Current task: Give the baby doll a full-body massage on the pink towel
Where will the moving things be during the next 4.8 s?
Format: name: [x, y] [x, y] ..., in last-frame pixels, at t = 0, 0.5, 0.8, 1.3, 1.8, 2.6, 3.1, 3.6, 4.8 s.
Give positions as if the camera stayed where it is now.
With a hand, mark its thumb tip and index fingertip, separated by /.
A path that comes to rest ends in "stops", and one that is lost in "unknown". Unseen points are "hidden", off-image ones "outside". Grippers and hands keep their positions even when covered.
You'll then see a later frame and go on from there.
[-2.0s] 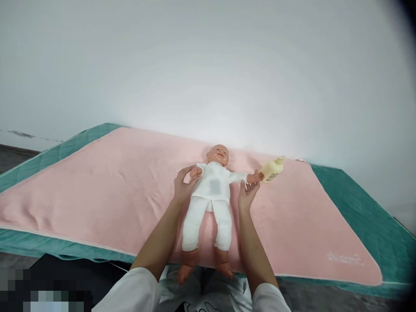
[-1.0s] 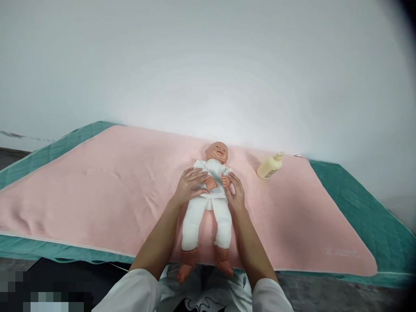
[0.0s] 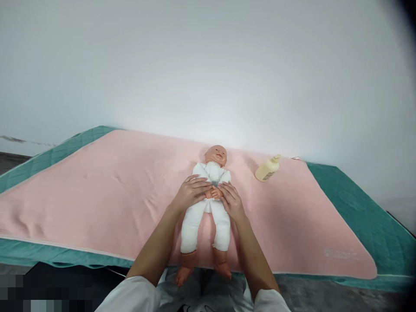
left hand: [208, 193]/[213, 188] [207, 192]/[213, 188] [207, 192]/[214, 188] [205, 191]/[209, 185] [167, 170]/[167, 167] [166, 169]/[166, 168] [206, 191]/[211, 187] [207, 193]/[213, 193] [159, 173]/[160, 175]
right hand: [222, 195]/[218, 188] [223, 195]/[218, 187] [222, 196]/[218, 188] [225, 196]/[224, 186] [259, 184]/[260, 182] [259, 185]/[261, 182] [229, 196]/[227, 186] [220, 199]/[213, 194] [258, 186]/[257, 185]

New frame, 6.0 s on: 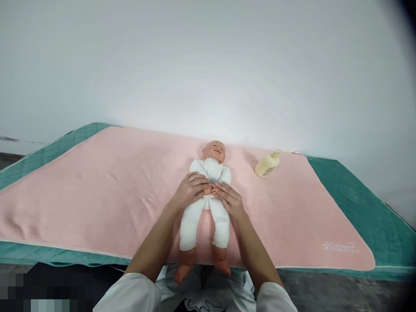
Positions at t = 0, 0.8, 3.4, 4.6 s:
left hand: [206, 189]/[211, 187] [200, 184]/[200, 178] unknown
right hand: [220, 196]/[215, 190] [237, 185]/[243, 177] [250, 180]/[259, 175] [227, 163]/[229, 157]

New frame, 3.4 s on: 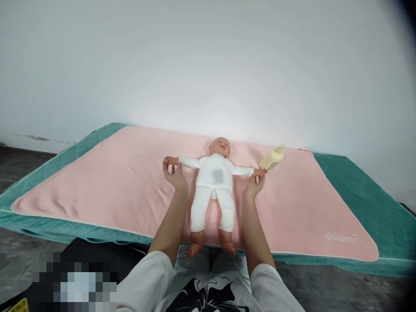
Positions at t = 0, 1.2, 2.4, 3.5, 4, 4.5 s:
right hand: [254, 173]/[263, 169] [232, 157]/[235, 152] [250, 158]/[259, 153] [242, 199]/[243, 194] [243, 198]/[248, 190] [242, 198]/[246, 191]

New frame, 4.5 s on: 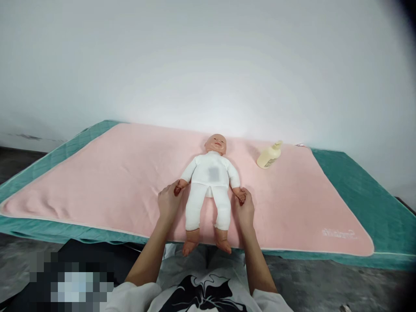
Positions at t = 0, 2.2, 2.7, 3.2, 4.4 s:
left hand: [182, 187]/[179, 181] [206, 147]/[203, 144] unknown
right hand: [239, 196]/[243, 188] [227, 149]/[229, 148] unknown

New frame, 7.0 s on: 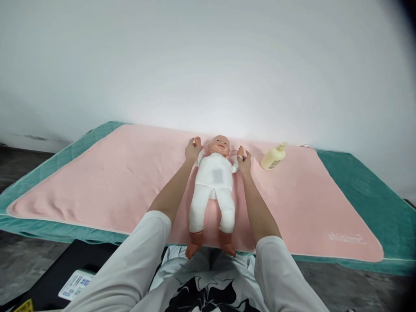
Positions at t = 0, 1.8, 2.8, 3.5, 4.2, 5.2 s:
left hand: [202, 146]/[195, 139] [185, 183]/[176, 174] [204, 149]/[203, 144] [205, 148]/[199, 141] [181, 173]/[176, 167] [182, 185]/[175, 177]

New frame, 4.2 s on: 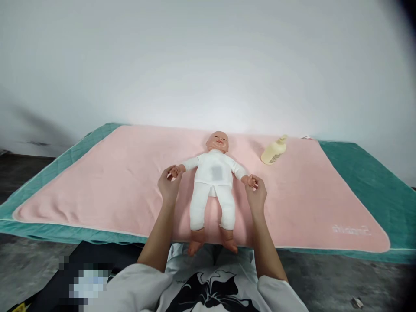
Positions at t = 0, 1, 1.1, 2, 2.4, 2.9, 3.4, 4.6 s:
left hand: [180, 172]/[175, 166] [182, 184]/[174, 176] [180, 181]/[172, 174] [201, 144]/[194, 131] [205, 148]/[203, 144] [205, 148]/[204, 145] [198, 137]/[189, 130] [187, 187]/[183, 181]
right hand: [248, 183]/[251, 176] [244, 192]/[250, 185] [245, 191]/[254, 184] [237, 146]/[237, 141] [233, 147]/[231, 147] [233, 147]/[234, 147] [241, 148]/[248, 143] [243, 194]/[244, 190]

